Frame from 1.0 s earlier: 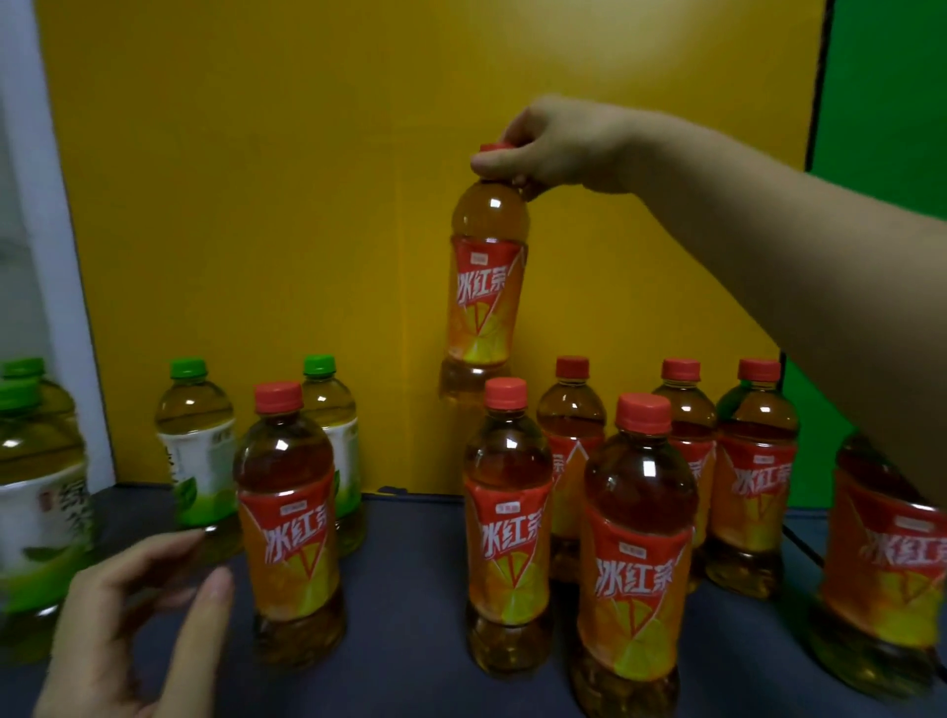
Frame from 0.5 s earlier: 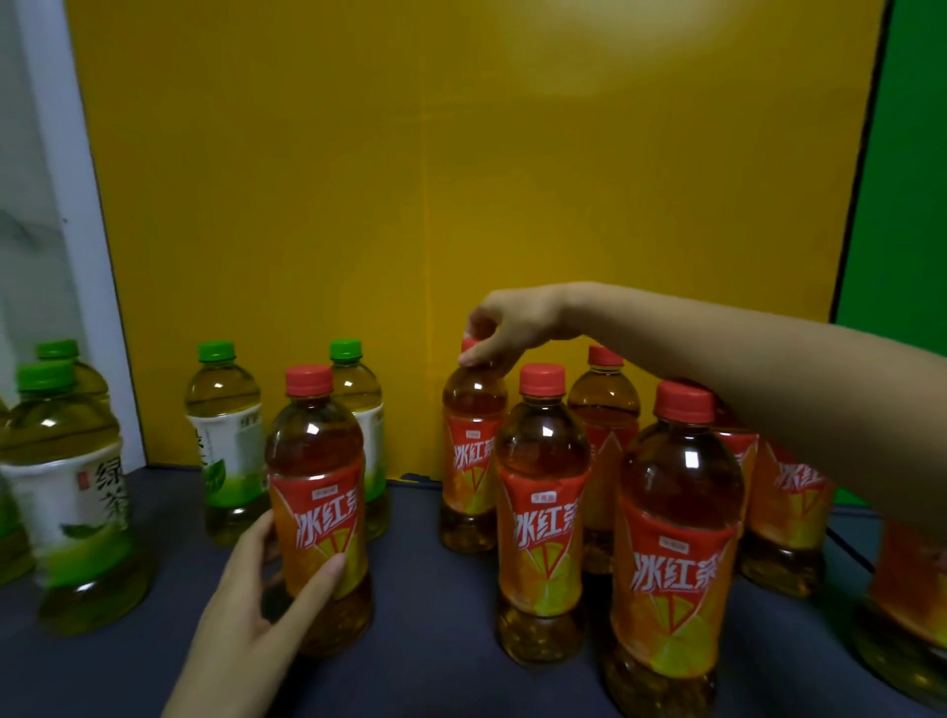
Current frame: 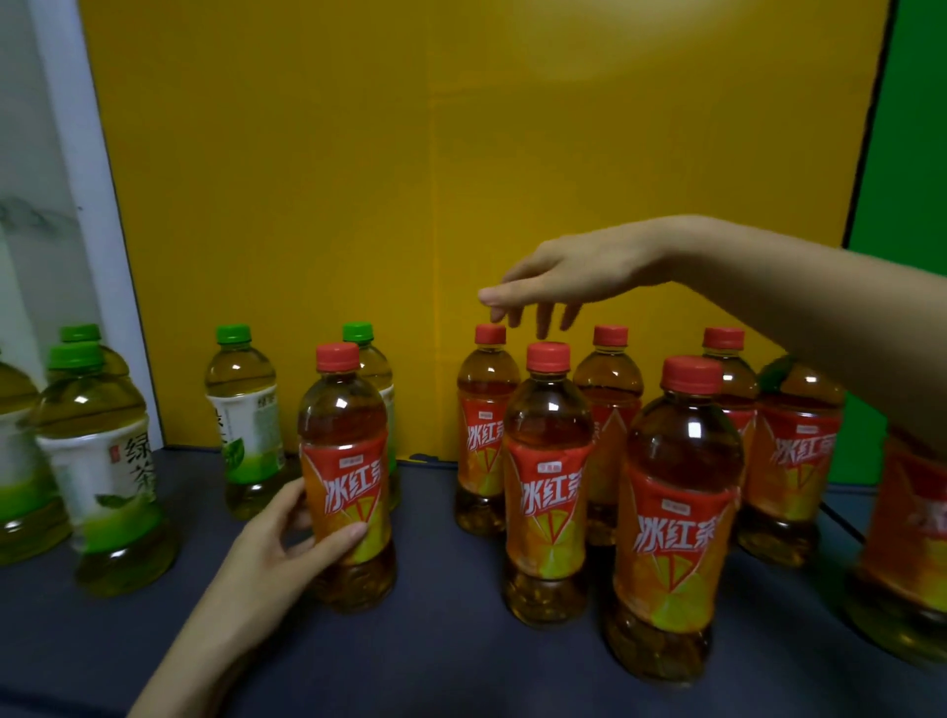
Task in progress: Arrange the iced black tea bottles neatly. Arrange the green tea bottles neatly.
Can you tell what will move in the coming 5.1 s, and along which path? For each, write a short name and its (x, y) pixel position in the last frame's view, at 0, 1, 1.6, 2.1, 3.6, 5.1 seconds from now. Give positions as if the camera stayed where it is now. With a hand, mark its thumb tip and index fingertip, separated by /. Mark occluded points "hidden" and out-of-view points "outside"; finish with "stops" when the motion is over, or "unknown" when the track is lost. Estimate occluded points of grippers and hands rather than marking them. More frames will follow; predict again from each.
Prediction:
red-capped iced black tea bottle: (346, 477) (479, 462) (482, 454) (482, 454) (486, 459) (484, 463)
red-capped iced black tea bottle: (547, 484) (547, 484) (547, 484) (577, 475) (617, 487) (617, 487)
red-capped iced black tea bottle: (676, 520) (676, 520) (729, 492) (725, 486) (738, 478) hidden
left hand: (386, 534)/(354, 472) (502, 531)/(480, 454) (573, 570)/(534, 472) (599, 560)/(569, 479) (524, 525)/(485, 465) outside
right hand: (477, 294)/(487, 319) (677, 349)/(636, 353) (727, 392)/(700, 364) outside (692, 544)/(743, 467) (225, 459)/(251, 423)

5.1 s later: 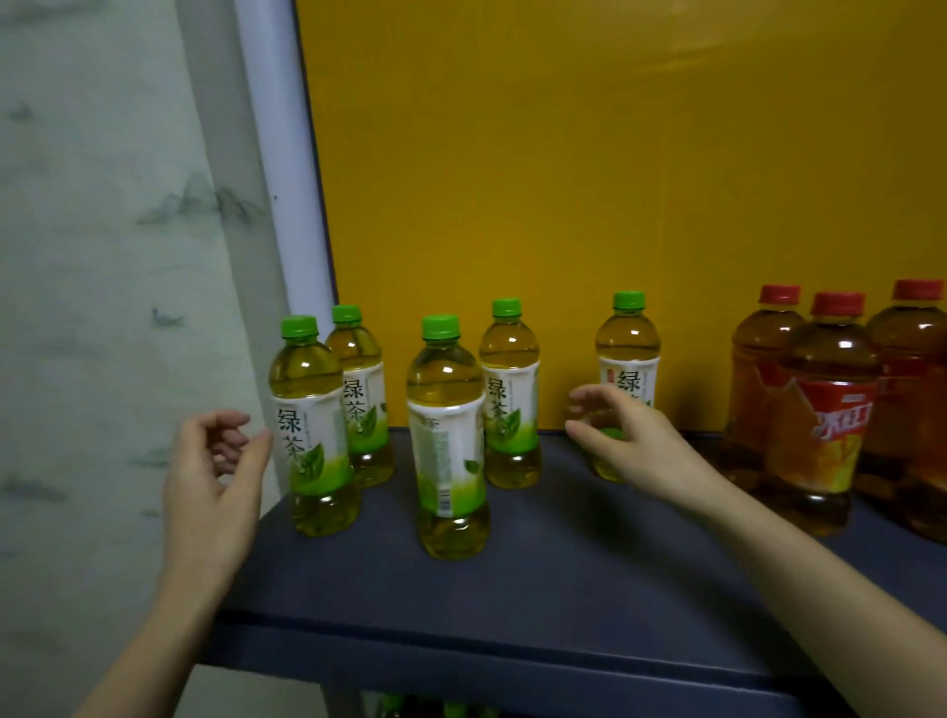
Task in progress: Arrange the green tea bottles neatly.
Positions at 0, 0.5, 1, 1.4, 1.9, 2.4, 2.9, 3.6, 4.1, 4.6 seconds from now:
green-capped green tea bottle: (509, 395) (503, 391) (413, 384) (403, 390) (393, 392) stops
green-capped green tea bottle: (626, 382) (626, 382) (626, 382) (626, 382) (617, 389) (523, 392) (450, 390) stops
green-capped green tea bottle: (312, 426) (312, 426) (312, 426) (312, 426) (306, 424) (307, 425) (307, 426) (371, 423) (386, 421) (392, 422)
green-capped green tea bottle: (447, 438) (447, 438) (447, 438) (447, 438) (447, 438) (447, 438) (447, 438) (514, 424) (506, 423) (501, 424)
left hand: (262, 427)/(252, 417) (317, 413)/(347, 419) (324, 426)/(340, 426) (327, 430)/(338, 429) (310, 486)/(328, 443) (341, 492)/(322, 445) (336, 499)/(321, 449) (389, 492)/(376, 436) (401, 488)/(387, 433) (405, 483)/(394, 432)
right hand: (563, 423)/(564, 390) (481, 431)/(506, 387) (446, 421)/(439, 416) (464, 423)/(451, 405) (584, 417)/(622, 379) (499, 422)/(529, 382) (488, 419)/(499, 382) (472, 483)/(515, 406) (449, 470)/(500, 432) (467, 488)/(491, 434)

